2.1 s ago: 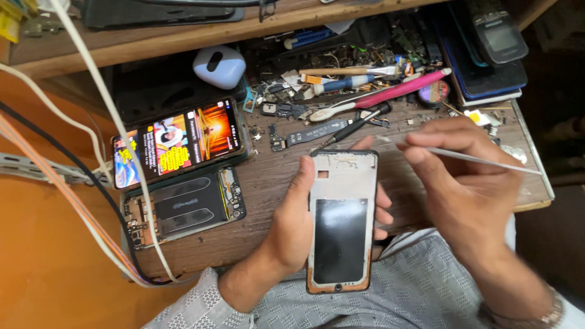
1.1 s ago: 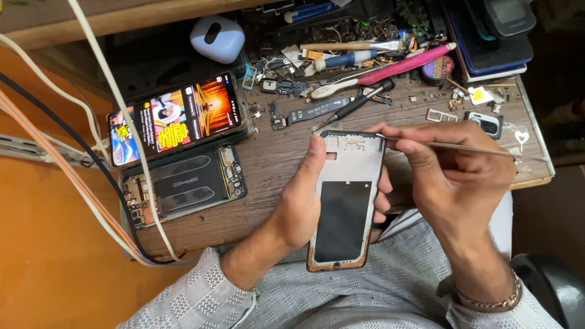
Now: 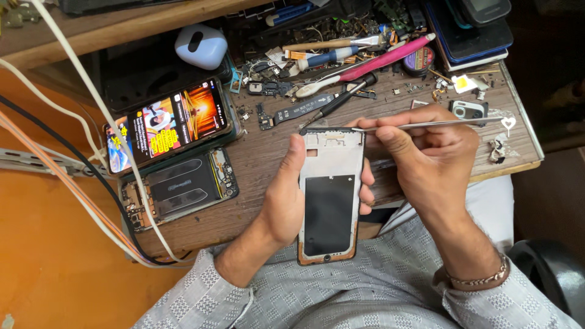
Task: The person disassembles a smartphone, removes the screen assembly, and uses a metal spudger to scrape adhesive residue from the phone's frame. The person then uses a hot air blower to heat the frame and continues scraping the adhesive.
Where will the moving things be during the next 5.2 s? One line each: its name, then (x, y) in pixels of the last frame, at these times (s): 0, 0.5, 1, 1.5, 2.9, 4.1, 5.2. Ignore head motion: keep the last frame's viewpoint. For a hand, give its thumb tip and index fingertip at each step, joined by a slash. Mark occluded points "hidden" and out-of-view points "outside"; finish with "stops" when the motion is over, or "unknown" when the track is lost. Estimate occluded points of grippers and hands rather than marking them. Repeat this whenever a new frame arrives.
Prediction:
curved metal tweezers: (433, 124) (436, 130) (438, 137) (429, 131) (437, 136) (475, 129) (368, 141)
left hand: (287, 135)/(361, 162) (282, 135)/(360, 135) (292, 138)/(358, 124) (290, 138)/(361, 132) (293, 139)/(361, 128) (287, 130)/(359, 120) (291, 131)/(361, 155)
right hand: (383, 126)/(386, 121) (389, 128)/(393, 124) (386, 129)/(391, 131) (383, 130)/(386, 124) (385, 130)/(390, 130) (443, 118)/(425, 124) (349, 142)/(353, 128)

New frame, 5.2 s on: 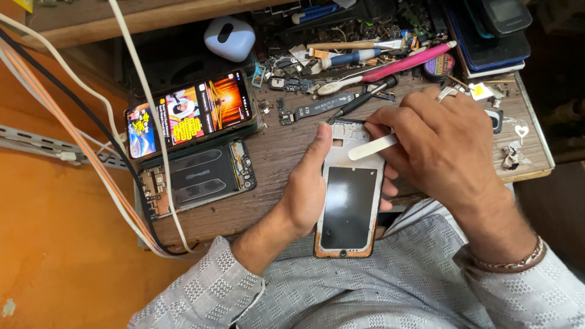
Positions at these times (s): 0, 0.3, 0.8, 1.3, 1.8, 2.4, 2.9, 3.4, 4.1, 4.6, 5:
curved metal tweezers: (393, 140) (394, 142) (516, 154) (476, 154) (455, 152) (473, 148) (470, 155) (461, 155) (465, 157) (449, 165) (455, 159)
left hand: (318, 126)/(384, 154) (320, 126)/(386, 154) (320, 124)/(387, 122) (324, 123)/(391, 124) (324, 125)/(391, 128) (323, 126)/(389, 129) (322, 124)/(388, 124) (324, 125)/(390, 124) (321, 126)/(387, 122) stops
right hand: (373, 139)/(380, 126) (372, 129)/(383, 124) (477, 154)/(458, 158) (498, 139)/(455, 146) (422, 149)/(426, 117) (431, 135)/(437, 115) (422, 136)/(423, 134) (414, 141)/(419, 135) (419, 139)/(421, 139) (404, 143)/(407, 137) (412, 143)/(412, 138)

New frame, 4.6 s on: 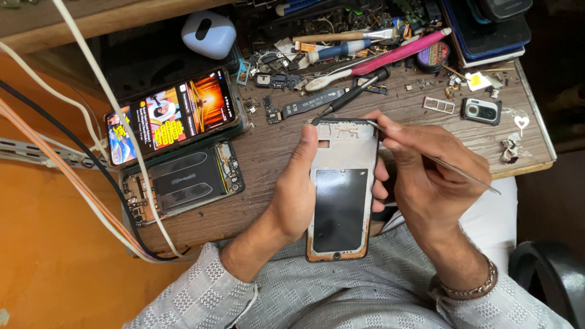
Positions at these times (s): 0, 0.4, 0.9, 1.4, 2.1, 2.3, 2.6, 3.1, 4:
curved metal tweezers: (437, 160) (443, 154) (460, 157) (455, 177) (444, 153) (448, 150) (435, 159) (425, 169) (432, 162)
left hand: (301, 124)/(374, 118) (297, 123)/(372, 115) (299, 123)/(371, 114) (289, 121)/(366, 112) (295, 122)/(373, 145) (296, 124)/(371, 120) (297, 123)/(371, 116) (295, 124)/(371, 116) (300, 126)/(376, 128)
right hand: (390, 138)/(393, 131) (398, 138)/(398, 132) (412, 136)/(414, 130) (416, 169)/(429, 161) (401, 136)/(403, 123) (404, 135)/(407, 120) (417, 142)/(420, 123) (402, 142)/(407, 135) (416, 142)/(419, 134)

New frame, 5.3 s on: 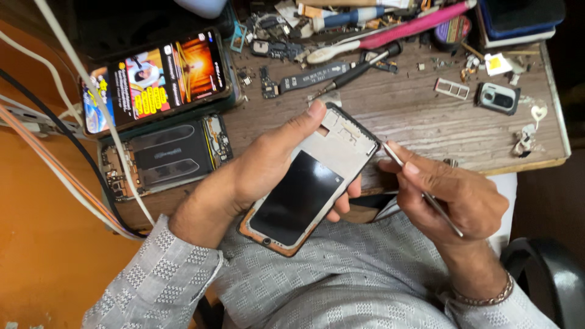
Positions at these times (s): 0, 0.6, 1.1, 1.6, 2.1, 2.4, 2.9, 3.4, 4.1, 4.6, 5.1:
smartphone frame with silver plate and black panel: (309, 179) (296, 189) (298, 188) (297, 192) (300, 193) (299, 192) (297, 193) (297, 194) (295, 194) (300, 194) (300, 193)
curved metal tweezers: (422, 190) (414, 193) (408, 184) (408, 185) (406, 180) (419, 185) (411, 187) (402, 188) (384, 162) (374, 159) (416, 176)
left hand: (312, 104)/(355, 168) (312, 99)/(347, 186) (311, 103)/(349, 177) (311, 104)/(348, 185) (315, 108)/(346, 198) (314, 110)/(346, 196) (312, 109)/(346, 198) (315, 110)/(348, 196) (310, 108)/(347, 190) (315, 109)/(346, 198) (313, 110)/(348, 198)
right hand: (399, 167)/(411, 168) (397, 169)/(405, 168) (391, 163)/(394, 162) (383, 157)/(385, 160) (384, 158)/(389, 160) (398, 165)/(407, 164) (388, 165)/(396, 167) (383, 163)/(389, 166) (376, 154)/(377, 158) (364, 151)/(372, 155) (395, 160)/(405, 156)

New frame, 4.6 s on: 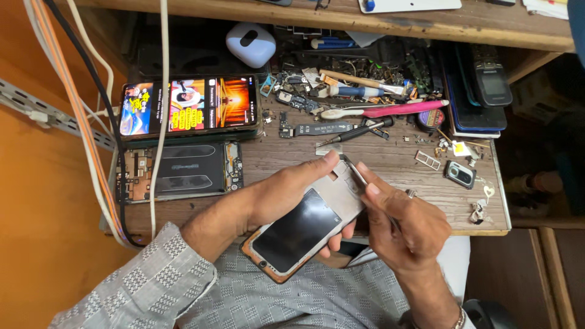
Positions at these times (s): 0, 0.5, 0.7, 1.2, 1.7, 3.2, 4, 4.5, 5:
curved metal tweezers: (373, 196) (403, 216) (406, 215) (462, 232) (404, 172) (406, 176) (384, 176) (473, 215) (410, 215)
left hand: (331, 149)/(345, 227) (330, 150)/(347, 227) (330, 149)/(346, 228) (326, 146)/(350, 215) (328, 149)/(348, 217) (327, 147)/(349, 217) (325, 147)/(349, 215) (323, 147)/(350, 208) (325, 146)/(348, 216)
right hand: (365, 189)/(372, 193) (387, 201)/(395, 199) (392, 201)/(400, 198) (439, 193)/(436, 169) (350, 168)/(363, 174) (361, 182)/(368, 166) (362, 170)/(371, 171) (501, 226)/(439, 186) (388, 196)/(397, 181)

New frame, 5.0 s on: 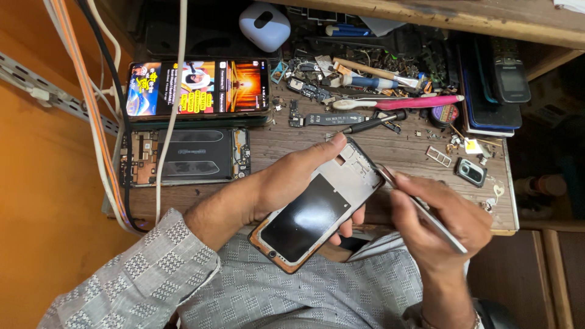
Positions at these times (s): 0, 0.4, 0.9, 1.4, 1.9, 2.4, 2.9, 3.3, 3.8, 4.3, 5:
curved metal tweezers: (423, 209) (415, 210) (405, 206) (430, 207) (446, 242) (487, 258) (492, 234) (441, 212) (444, 210) (424, 245) (448, 214)
left hand: (340, 134)/(360, 207) (343, 136)/(359, 213) (345, 137)/(358, 214) (342, 135)/(364, 204) (334, 128)/(366, 188) (334, 130)/(366, 189) (334, 131)/(367, 190) (337, 131)/(366, 194) stops
right hand: (401, 189)/(412, 174) (396, 183)/(401, 175) (388, 180)/(391, 175) (404, 184)/(413, 174) (418, 238)/(421, 224) (446, 234)/(443, 221) (493, 183)/(449, 183) (409, 188)/(416, 175) (410, 184)/(415, 175) (407, 238)/(408, 216) (410, 177)/(416, 174)

